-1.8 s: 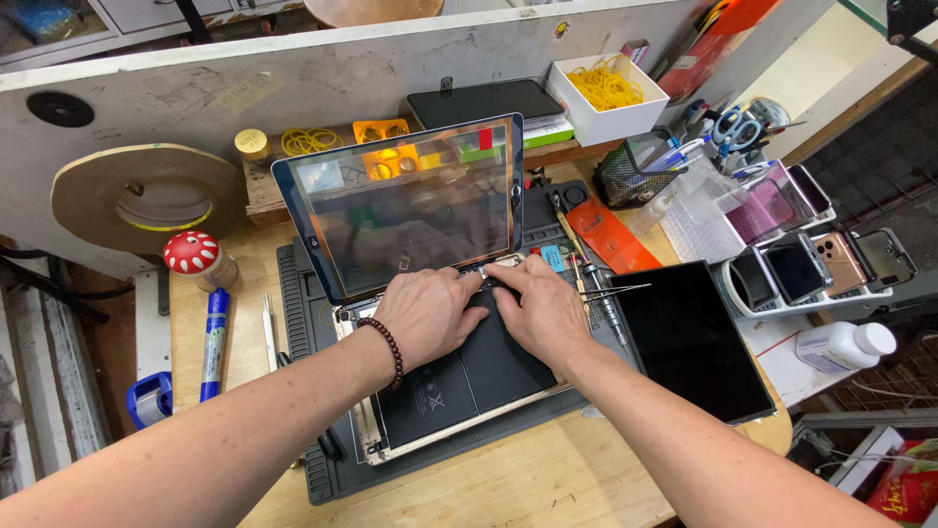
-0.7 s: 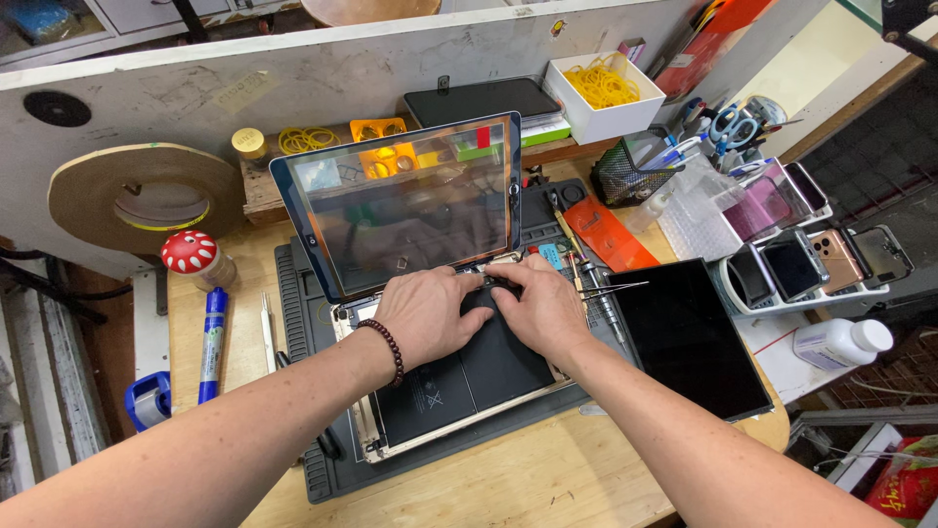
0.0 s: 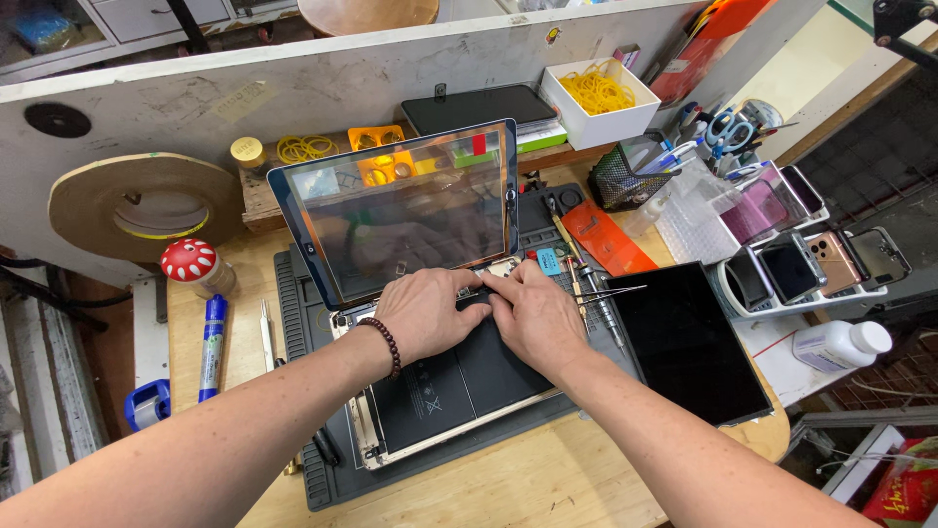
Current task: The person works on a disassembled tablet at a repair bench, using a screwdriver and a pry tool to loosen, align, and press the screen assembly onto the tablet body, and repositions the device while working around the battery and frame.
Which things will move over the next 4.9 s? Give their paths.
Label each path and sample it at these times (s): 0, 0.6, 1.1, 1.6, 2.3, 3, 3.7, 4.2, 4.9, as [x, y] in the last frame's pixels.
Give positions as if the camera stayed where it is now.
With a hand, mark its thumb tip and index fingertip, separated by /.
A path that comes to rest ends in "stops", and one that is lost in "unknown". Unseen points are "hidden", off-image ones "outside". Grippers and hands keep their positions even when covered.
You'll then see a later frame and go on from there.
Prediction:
left hand: [482, 312]/[476, 285] [482, 321]/[465, 297] [479, 321]/[469, 290] [481, 320]/[463, 297] [480, 328]/[460, 296] [479, 330]/[467, 286] [479, 331]/[460, 295] [463, 316]/[448, 303] [347, 325]/[319, 317]

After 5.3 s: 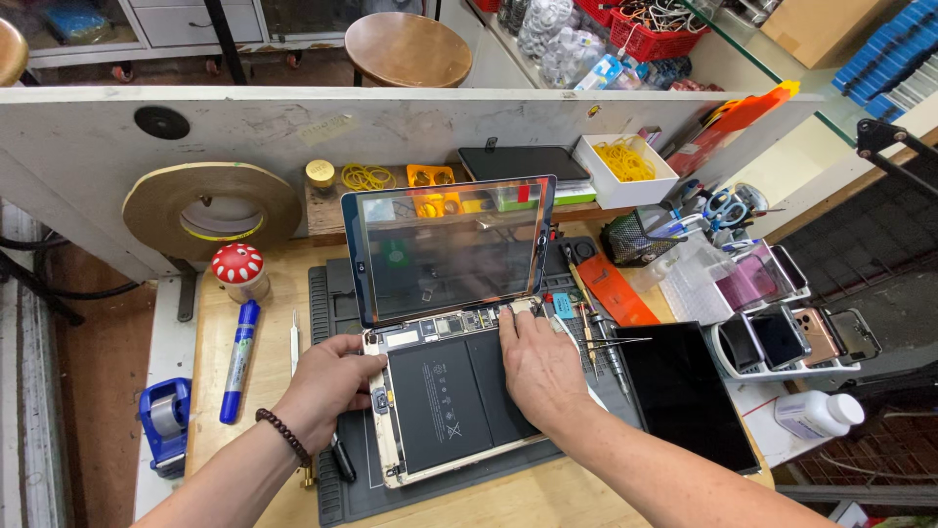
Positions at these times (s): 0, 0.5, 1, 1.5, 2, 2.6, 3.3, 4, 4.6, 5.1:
left hand: [383, 359]/[382, 351] [385, 364]/[380, 366] [454, 374]/[459, 350] [489, 338]/[485, 326] [486, 346]/[483, 331] [493, 350]/[489, 327] [491, 355]/[492, 324] [488, 355]/[488, 317] [492, 355]/[489, 323] [491, 319]/[491, 312]
right hand: [517, 349]/[508, 308] [522, 347]/[507, 307] [522, 344]/[504, 311] [527, 338]/[508, 315] [520, 347]/[503, 318] [517, 331]/[503, 311] [517, 348]/[502, 311] [512, 355]/[506, 310] [521, 336]/[503, 313] [507, 319]/[506, 312]

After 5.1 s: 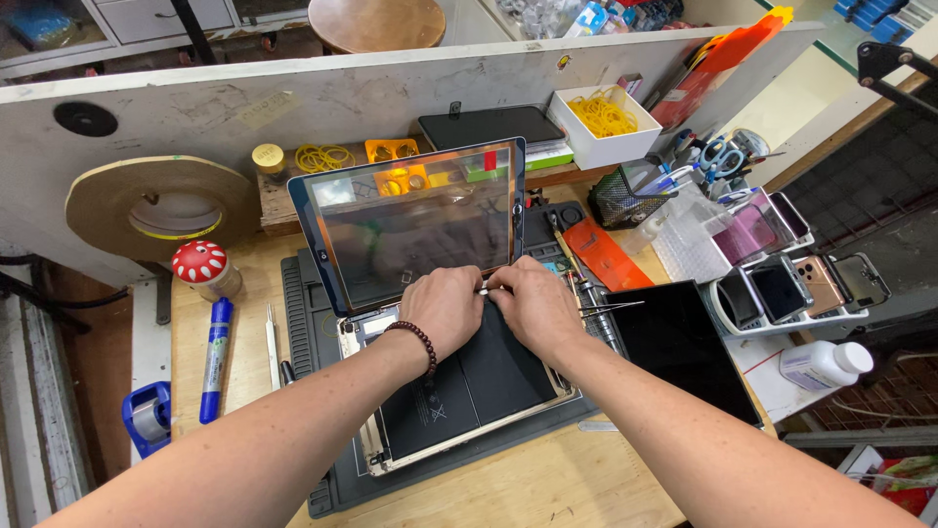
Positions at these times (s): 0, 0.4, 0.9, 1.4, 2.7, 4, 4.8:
left hand: [477, 295]/[477, 288] [475, 292]/[473, 292] [477, 291]/[473, 292] [477, 283]/[471, 290] [469, 309]/[478, 296] [369, 348]/[369, 345] [375, 339]/[376, 342]
right hand: [494, 294]/[494, 287] [494, 289]/[494, 284] [493, 286]/[496, 286] [501, 281]/[499, 275] [512, 313]/[487, 292] [520, 322]/[491, 288] [514, 321]/[489, 293]

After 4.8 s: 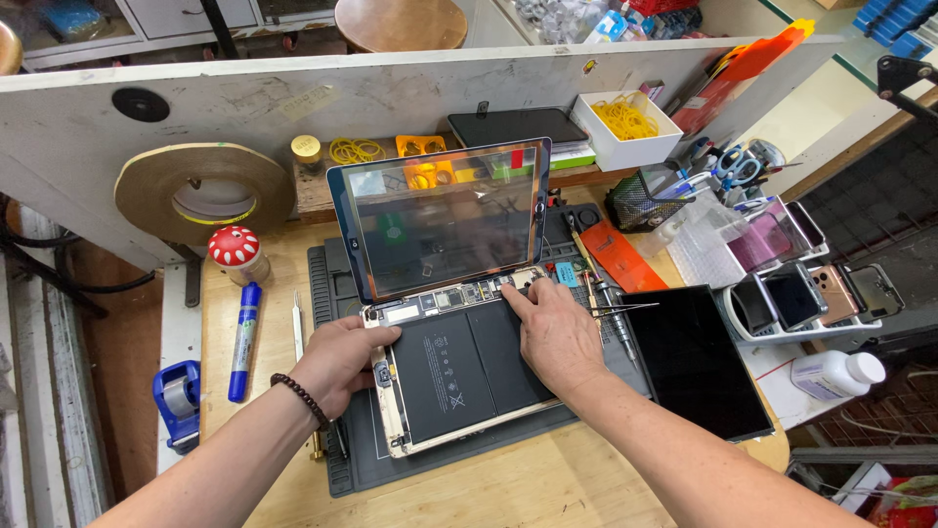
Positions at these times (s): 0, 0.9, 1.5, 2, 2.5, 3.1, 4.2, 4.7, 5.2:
opened tablet with exposed battery: [472, 359] [470, 359] [469, 361] [479, 364] [502, 353] stops
metal tweezers: [623, 308] [623, 308] [623, 308] [623, 308] [623, 308] [623, 308] [623, 308] [606, 311] [601, 279]
left hand: [393, 330]/[393, 333] [402, 333]/[401, 330] [404, 332]/[403, 327] [388, 338]/[377, 335] [424, 336]/[420, 334] [491, 331]/[493, 309] [514, 337]/[506, 305] [486, 324]/[483, 318] [475, 340]/[472, 322]
right hand: [528, 318]/[505, 289] [520, 320]/[499, 290] [517, 317]/[501, 286] [543, 292]/[557, 274] [540, 282]/[544, 280] [521, 287]/[526, 277] [528, 278]/[533, 273] [616, 302]/[602, 285] [610, 304]/[604, 282]

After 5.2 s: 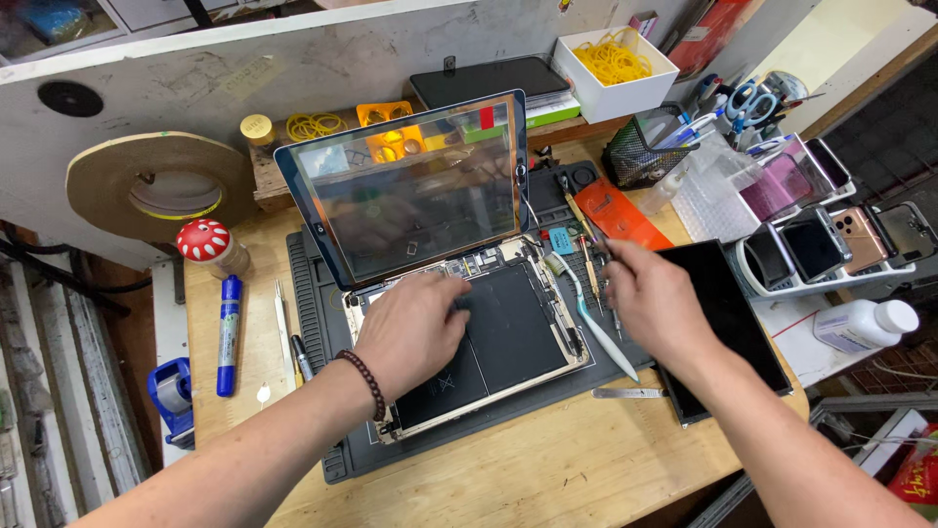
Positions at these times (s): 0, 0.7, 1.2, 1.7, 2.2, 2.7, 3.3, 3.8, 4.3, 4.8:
metal tweezers: [595, 243] [521, 281] [521, 282] [521, 281] [522, 280] [522, 278] [522, 280] [522, 281] [524, 284] [546, 269]
left hand: [466, 317]/[463, 299] [501, 376]/[491, 292] [501, 375]/[490, 291] unknown
right hand: [609, 269]/[603, 245] [523, 296]/[524, 270] [523, 295]/[521, 270] [524, 295]/[522, 272] [525, 294]/[522, 272] [526, 292]/[523, 271] [524, 295]/[523, 270] [524, 293]/[523, 272] [525, 293]/[525, 270] [545, 280]/[544, 261]

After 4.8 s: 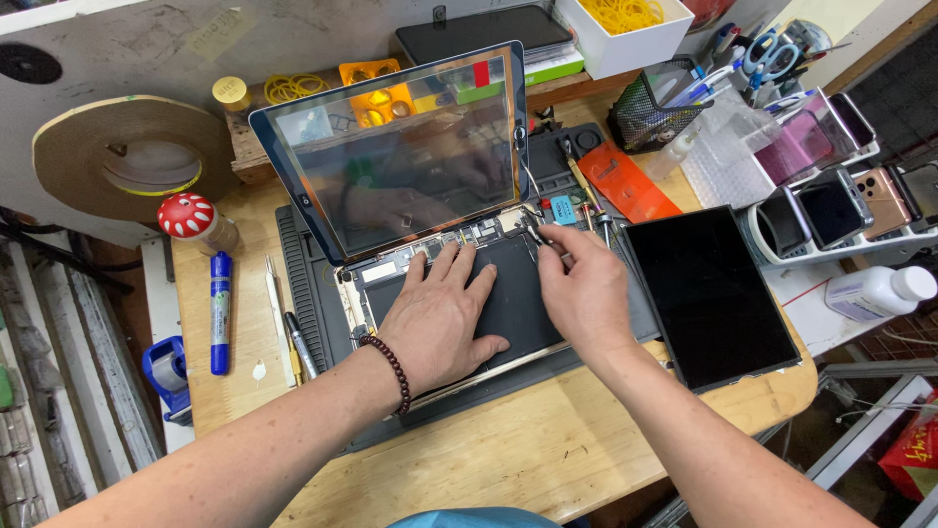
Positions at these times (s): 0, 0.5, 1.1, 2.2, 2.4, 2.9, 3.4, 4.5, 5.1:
metal tweezers: [547, 239] [604, 237] [618, 290] stops
left hand: [502, 349]/[489, 265] [502, 350]/[489, 267] [507, 253]/[499, 240] [481, 247]/[487, 235] [480, 251]/[486, 238] [481, 253]/[491, 238] [483, 256]/[495, 243] stops
right hand: [546, 250]/[546, 230] [589, 245]/[600, 223] [548, 211]/[550, 217] [520, 226]/[526, 233] [519, 227]/[525, 235] [519, 228]/[528, 235] [519, 228]/[529, 235] [515, 224]/[522, 231] [510, 232]/[524, 238]

